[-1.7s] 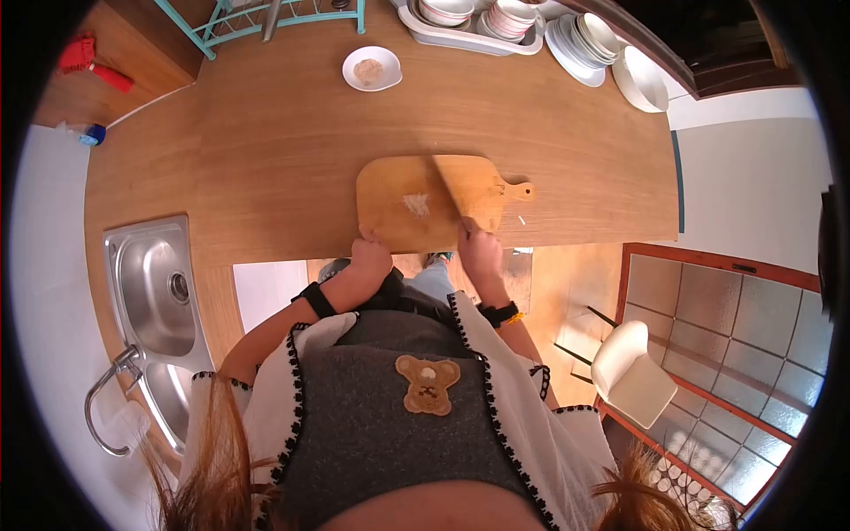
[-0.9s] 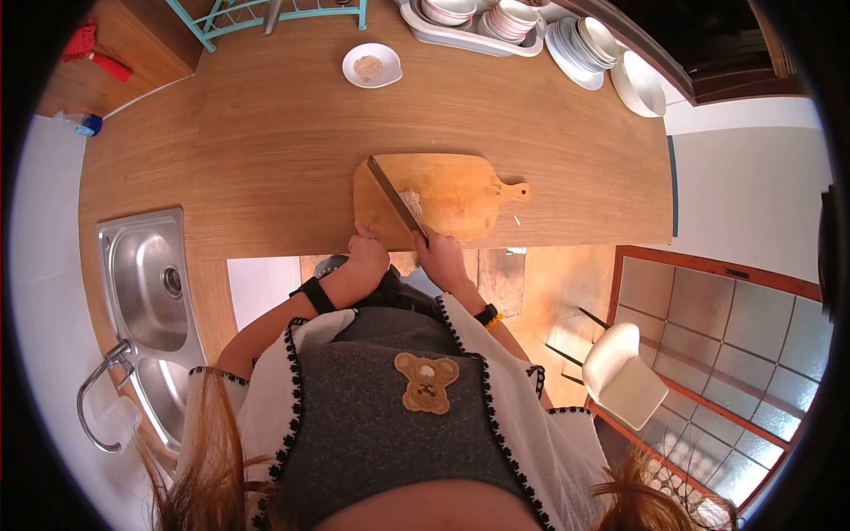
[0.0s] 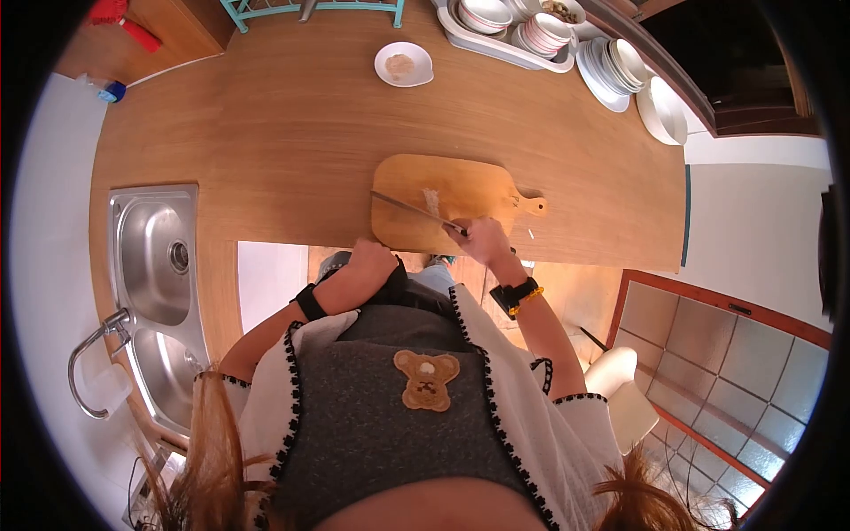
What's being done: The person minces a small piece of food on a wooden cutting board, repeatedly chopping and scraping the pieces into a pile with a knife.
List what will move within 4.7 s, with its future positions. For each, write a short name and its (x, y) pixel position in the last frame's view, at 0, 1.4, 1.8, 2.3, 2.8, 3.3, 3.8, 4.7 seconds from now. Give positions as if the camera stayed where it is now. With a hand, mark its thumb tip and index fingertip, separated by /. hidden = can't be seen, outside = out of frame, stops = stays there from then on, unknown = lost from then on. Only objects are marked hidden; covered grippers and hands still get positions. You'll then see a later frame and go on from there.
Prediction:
steel cleaver with black handle: (416, 211) (427, 179) (435, 178) (424, 182) (414, 183) (414, 187) (411, 187) (437, 177)
left hand: (382, 268)/(380, 269) (384, 264)/(392, 246) (385, 266)/(391, 247) (382, 268)/(389, 249) stops
right hand: (447, 229)/(452, 229) (447, 209)/(453, 211) (453, 210)/(458, 213) (443, 213)/(449, 216) (435, 214)/(442, 217) (436, 218)/(442, 221) (432, 217)/(438, 221) (451, 210)/(457, 215)

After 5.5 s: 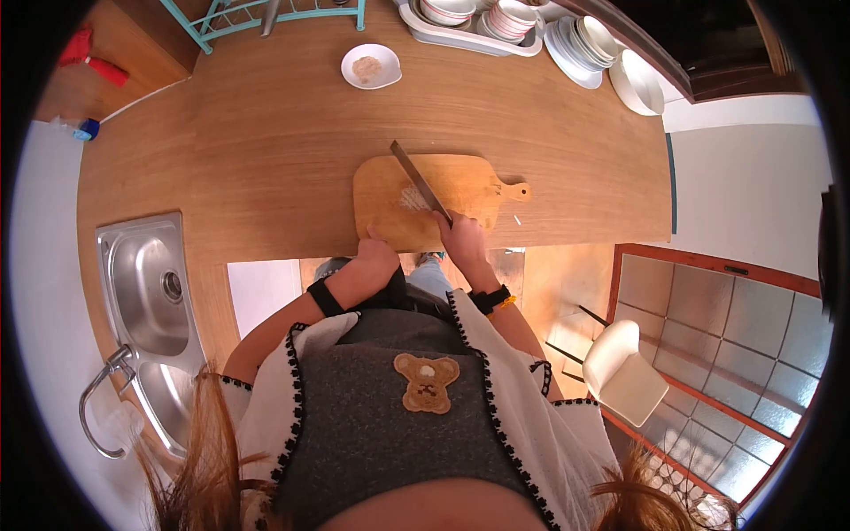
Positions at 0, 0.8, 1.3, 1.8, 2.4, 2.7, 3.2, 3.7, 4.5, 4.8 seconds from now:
steel cleaver with black handle: (420, 182) (412, 182) (409, 188) (402, 183) (406, 195) (394, 192) (395, 206) (398, 205) (409, 200) (411, 194)
right hand: (437, 214)/(444, 218) (431, 213)/(438, 216) (431, 218)/(438, 220) (428, 215)/(436, 216) (423, 224)/(431, 227) (421, 219)/(429, 218) (418, 228)/(427, 228) (421, 232)/(427, 230) (428, 230)/(434, 233) (429, 231)/(436, 230)

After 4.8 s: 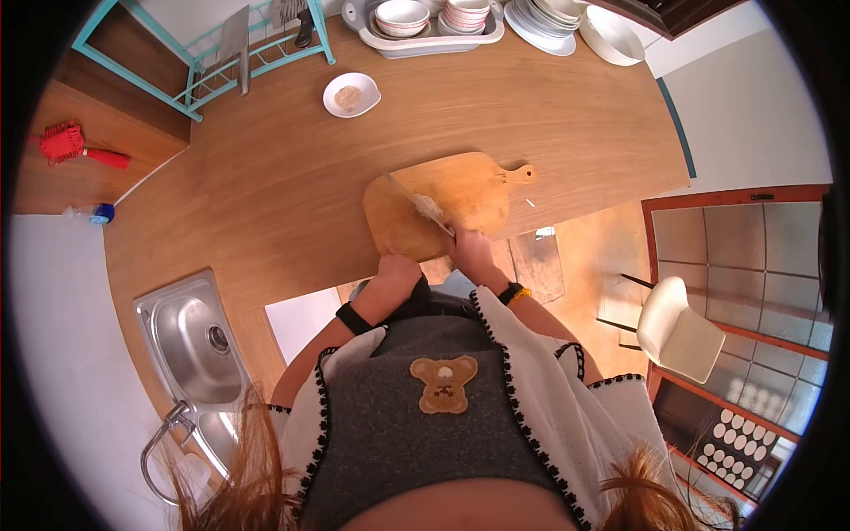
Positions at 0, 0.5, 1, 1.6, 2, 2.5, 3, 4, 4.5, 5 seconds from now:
steel cleaver with black handle: (418, 203) (423, 191) (428, 191) (434, 187) (438, 186) (420, 199) (420, 219) (430, 203) (425, 200) (421, 204)
right hand: (443, 234)/(450, 232) (444, 220)/(452, 224) (450, 220)/(460, 225) (451, 219)/(459, 222) (459, 218)/(462, 214) (453, 229)/(456, 214) (446, 255)/(449, 224) (451, 237)/(442, 233) (446, 237)/(441, 230) (443, 238)/(439, 228)

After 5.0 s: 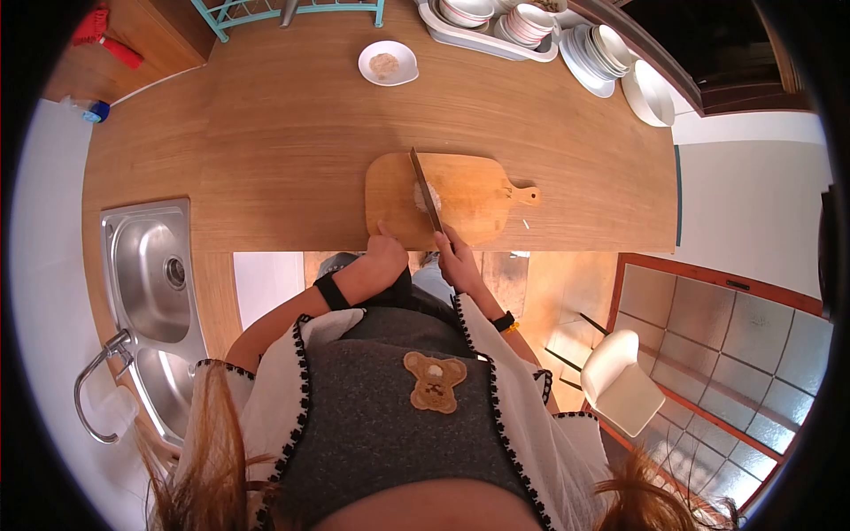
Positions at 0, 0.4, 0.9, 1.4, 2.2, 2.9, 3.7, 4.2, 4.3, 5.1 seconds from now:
steel cleaver with black handle: (426, 194) (422, 195) (447, 196) (455, 199) (441, 195) (450, 198) (456, 187) (426, 165) (421, 167) (436, 196)
left hand: (387, 270)/(391, 247) (387, 268)/(392, 247) (397, 241)/(404, 203) (387, 253)/(392, 238) (387, 235)/(387, 222) (395, 229)/(393, 207) (389, 242)/(387, 211) (391, 252)/(380, 224) (394, 252)/(384, 223) (398, 257)/(392, 253)
right hand: (439, 234)/(436, 223) (436, 237)/(434, 224) (465, 230)/(451, 249) (456, 247)/(457, 232) (442, 241)/(447, 222) (452, 246)/(455, 230) (457, 232)/(459, 218) (469, 190)/(460, 171) (467, 189)/(457, 170) (473, 208)/(470, 201)

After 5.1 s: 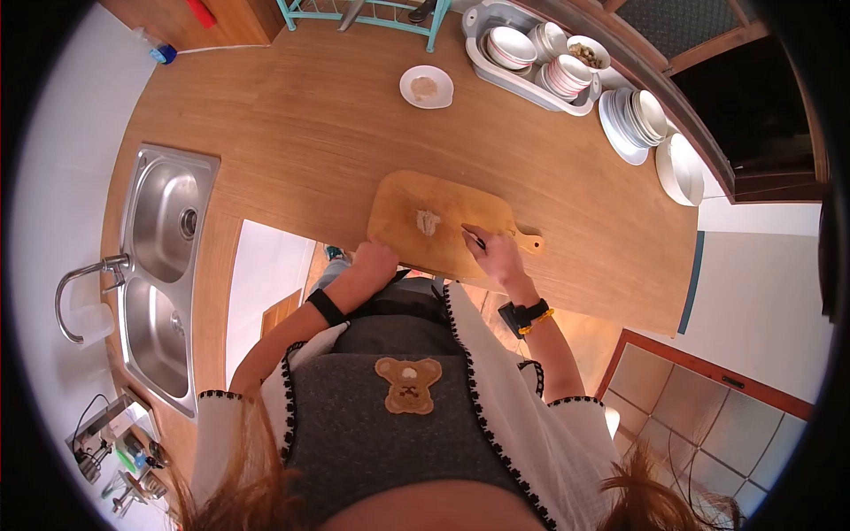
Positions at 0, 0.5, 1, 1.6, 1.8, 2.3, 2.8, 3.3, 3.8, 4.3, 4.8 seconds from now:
steel cleaver with black handle: (436, 218) (440, 213) (425, 220) (423, 218) (436, 216) (458, 220) (429, 220) (436, 217) (438, 215) (432, 218) (430, 220)
left hand: (388, 267)/(383, 262) (391, 273)/(381, 261) (391, 272)/(380, 254) (390, 274)/(378, 257) (389, 275)/(377, 256) (389, 275)/(378, 250) (392, 279)/(379, 257) (387, 275)/(377, 245) stops
right hand: (467, 237)/(467, 231) (472, 242)/(473, 242) (462, 243)/(464, 244) (447, 253)/(447, 251) (461, 254)/(459, 255) (474, 267)/(478, 250) (460, 253)/(461, 243) (463, 248)/(462, 239) stops

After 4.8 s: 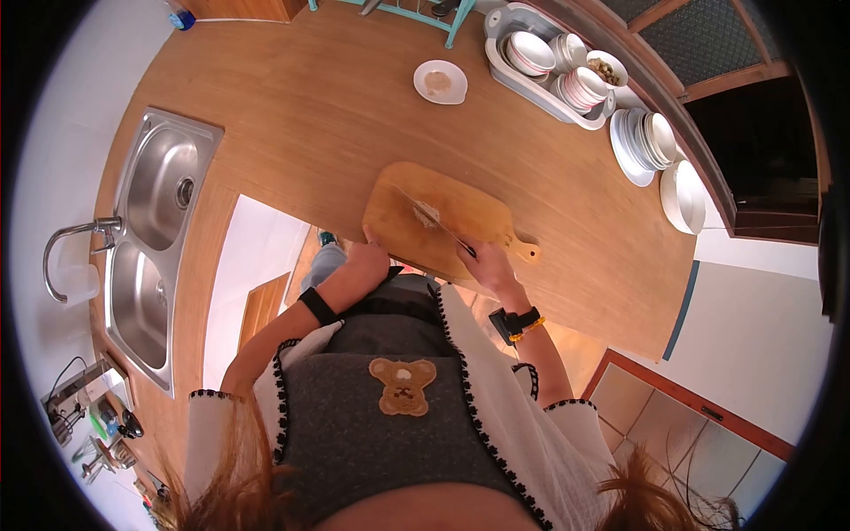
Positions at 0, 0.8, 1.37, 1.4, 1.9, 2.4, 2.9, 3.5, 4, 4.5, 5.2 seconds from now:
steel cleaver with black handle: (429, 216) (431, 216) (443, 200) (445, 199) (431, 215) (425, 216) (428, 215) (424, 220) (427, 218) stops

